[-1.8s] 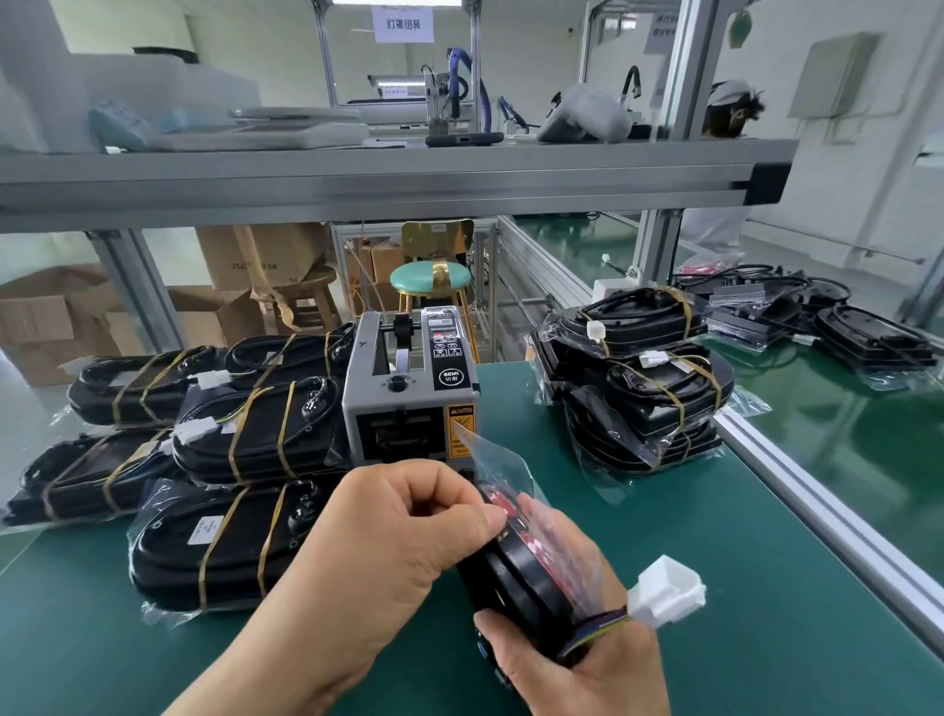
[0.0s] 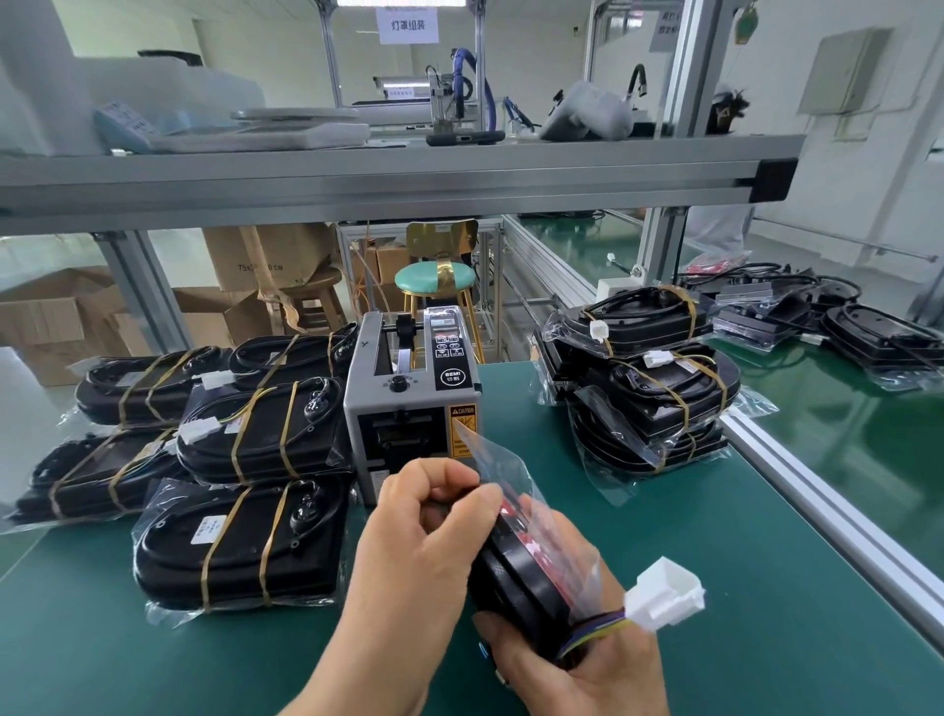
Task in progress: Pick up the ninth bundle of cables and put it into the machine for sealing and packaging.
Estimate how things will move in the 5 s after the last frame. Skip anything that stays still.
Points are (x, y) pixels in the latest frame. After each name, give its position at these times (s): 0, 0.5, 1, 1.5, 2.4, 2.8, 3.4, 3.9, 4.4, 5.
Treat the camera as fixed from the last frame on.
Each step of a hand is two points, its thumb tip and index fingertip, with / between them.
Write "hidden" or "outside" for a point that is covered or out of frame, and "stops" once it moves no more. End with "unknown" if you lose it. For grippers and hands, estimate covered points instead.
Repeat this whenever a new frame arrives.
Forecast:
black lamp unit with cable and white plug in clear plastic: (522, 579) (503, 559) (521, 553) (506, 563) (510, 558) (509, 568) stops
left hand: (505, 488)/(491, 475) (542, 563)/(527, 469) (534, 697)/(524, 703) (410, 474)/(420, 483) (481, 484)/(466, 509) (533, 538)/(520, 553) (539, 543)/(521, 555) (533, 548)/(511, 547) (519, 523)/(496, 505) (529, 591)/(505, 524)

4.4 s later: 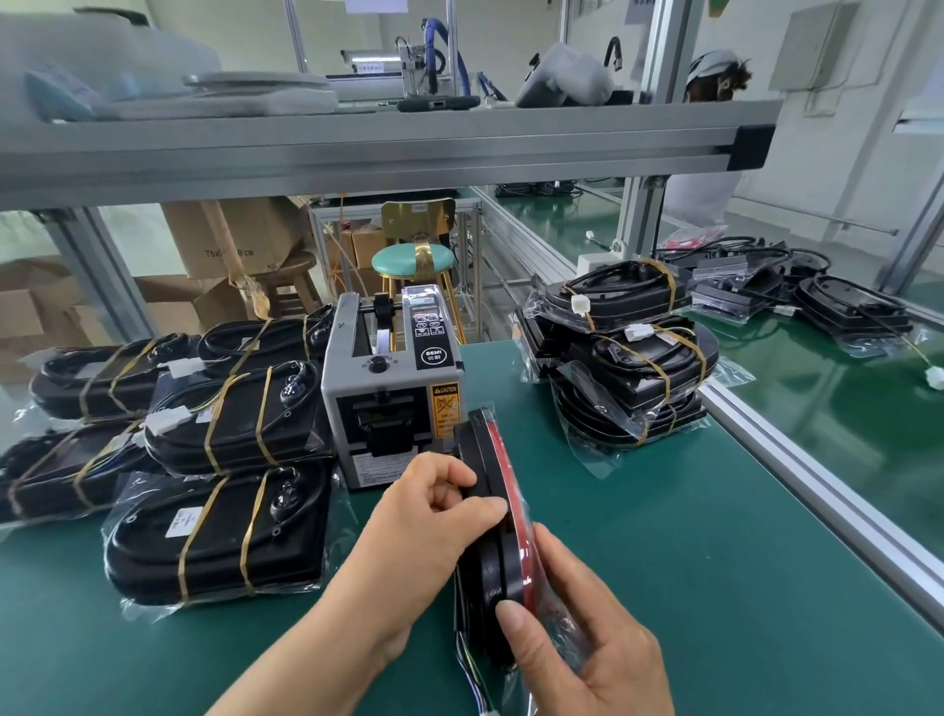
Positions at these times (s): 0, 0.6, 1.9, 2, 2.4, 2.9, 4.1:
black lamp unit with cable and white plug in clear plastic: (491, 537) (491, 541) (497, 538) (488, 534) (488, 533) (486, 567) (490, 570)
left hand: (505, 496)/(481, 480) (517, 563)/(491, 499) (484, 508)/(482, 500) (423, 460)/(440, 465) (386, 412)/(385, 420) (404, 413)/(392, 426) (467, 453)/(457, 464)
right hand: (487, 644)/(519, 538) (492, 642)/(520, 539) (455, 428)/(449, 433) (455, 432)/(444, 440) (453, 431)/(438, 423) (466, 463)/(445, 484) (486, 449)/(453, 455)

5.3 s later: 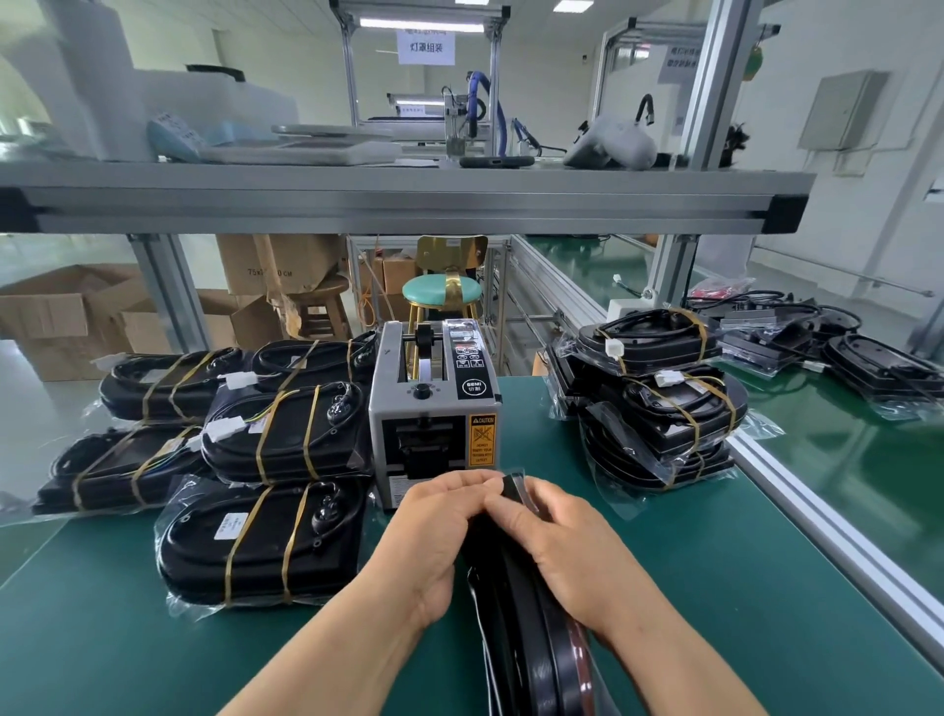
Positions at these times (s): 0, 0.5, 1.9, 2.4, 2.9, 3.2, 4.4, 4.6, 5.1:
black lamp unit with cable and white plug in clear plastic: (527, 605) (541, 565) hidden hidden hidden (556, 539) stops
left hand: (501, 489)/(512, 486) (526, 486)/(499, 443) unknown
right hand: (483, 492)/(482, 490) (532, 525)/(530, 446) unknown

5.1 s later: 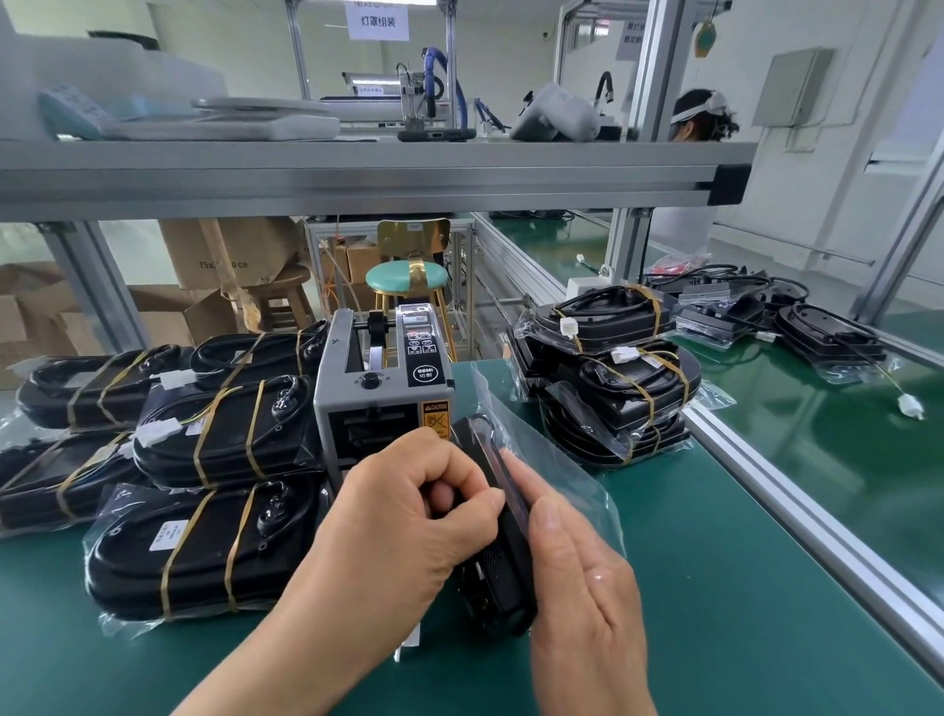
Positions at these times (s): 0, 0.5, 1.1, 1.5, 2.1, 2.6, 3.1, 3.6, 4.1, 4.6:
black lamp unit with cable and white plug in clear plastic: (493, 528) (483, 529) (500, 535) (450, 561) (444, 562) (462, 560) (467, 559) (467, 562) stops
left hand: (502, 500)/(481, 495) (487, 470)/(446, 465) (501, 519)/(464, 472) (462, 609)/(434, 507) (472, 638)/(449, 559) (479, 608)/(476, 551) (377, 428)/(386, 441) (436, 474)/(416, 490) (490, 554)/(479, 566) (500, 564)/(483, 568)
right hand: (540, 511)/(499, 455) (534, 519)/(497, 457) (557, 528)/(522, 460) outside/(501, 528) (493, 588)/(488, 543) (485, 596)/(495, 540) (476, 611)/(494, 549) (483, 624)/(491, 554) (486, 627)/(486, 549) (483, 628)/(484, 552)

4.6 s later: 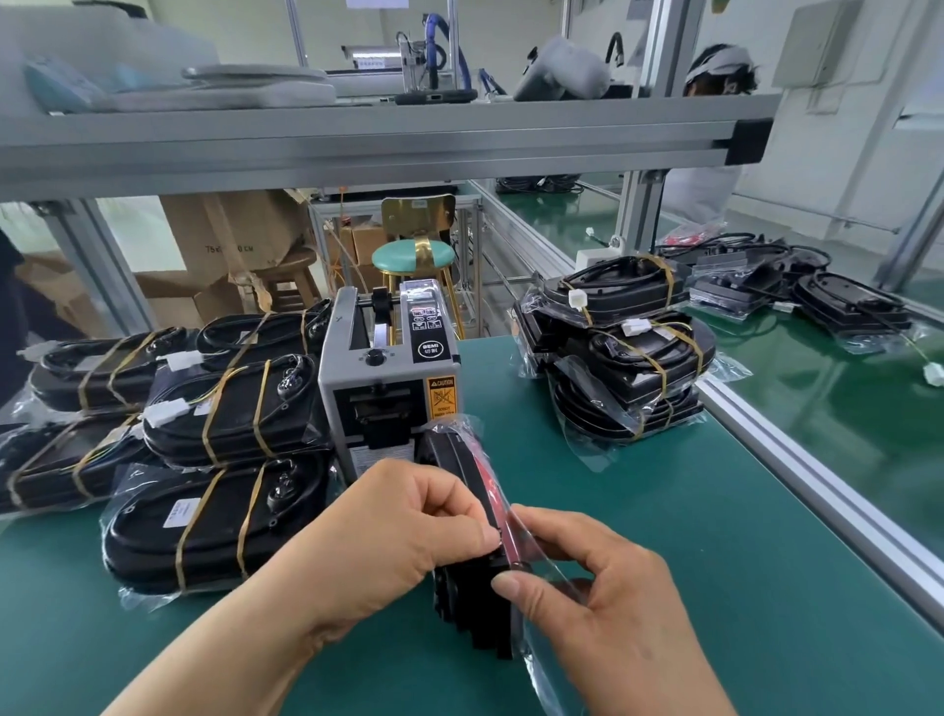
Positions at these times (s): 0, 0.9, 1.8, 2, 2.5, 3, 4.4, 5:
black lamp unit with cable and white plug in clear plastic: (472, 539) (471, 543) (470, 532) (472, 529) (479, 525) (481, 526) (471, 541) (472, 517)
left hand: (508, 537)/(492, 541) (504, 509)/(472, 496) (508, 571)/(477, 510) (514, 574)/(488, 514) (380, 406)/(391, 419) (407, 409)/(399, 417) (456, 432)/(442, 441) (453, 428)/(427, 412)
right hand: (493, 599)/(492, 525) (486, 595)/(492, 515) (472, 392)/(477, 413) (434, 391)/(466, 406) (453, 397)/(473, 417) (463, 386)/(482, 414) (446, 400)/(466, 424) (446, 399)/(466, 422)

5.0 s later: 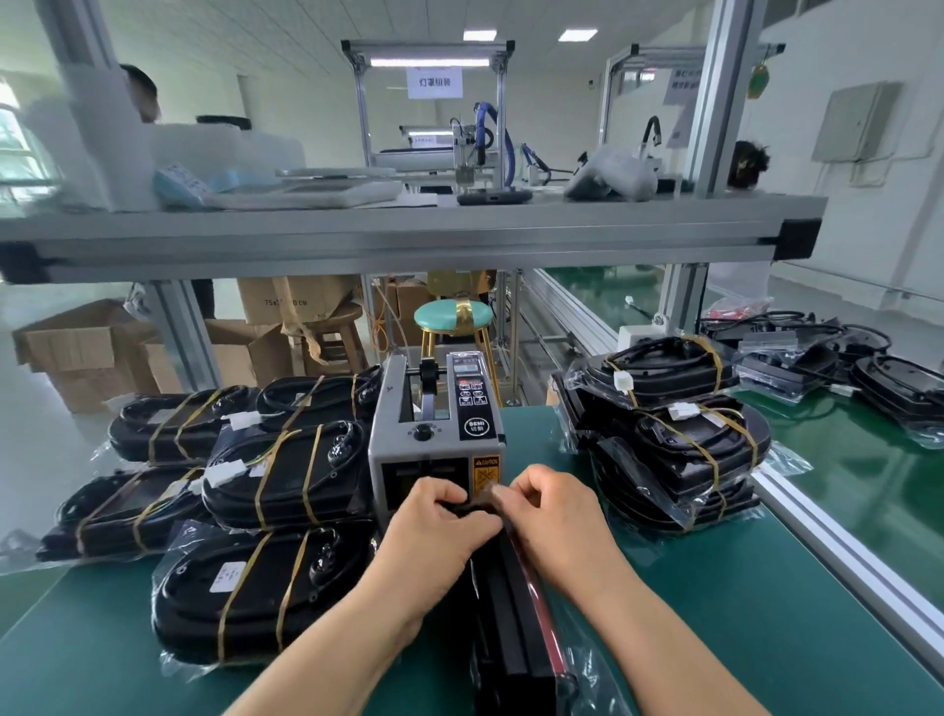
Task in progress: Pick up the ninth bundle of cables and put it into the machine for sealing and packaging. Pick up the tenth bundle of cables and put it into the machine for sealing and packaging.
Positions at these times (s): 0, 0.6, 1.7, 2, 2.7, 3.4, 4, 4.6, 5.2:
black lamp unit with cable and white plug in clear plastic: (513, 613) (513, 662) outside outside outside hidden hidden hidden outside
rubber-banded black lamp unit with cable in clear plastic: (658, 369) (658, 369) (658, 369) (658, 369) (658, 369) (658, 369) (649, 375) (611, 455) (536, 633)
left hand: (497, 512)/(471, 492) (505, 530)/(468, 488) outside outside outside (631, 482)/(589, 398) (614, 399)/(637, 363) (685, 417)/(641, 426) (477, 561)/(480, 632)
right hand: (491, 481)/(510, 507) (504, 478)/(520, 514) (147, 511)/(141, 520) (20, 652)/(91, 540) (57, 634)/(103, 585) (651, 490)/(654, 454) (697, 456)/(693, 417) (584, 553)/(721, 376) outside/(547, 626)

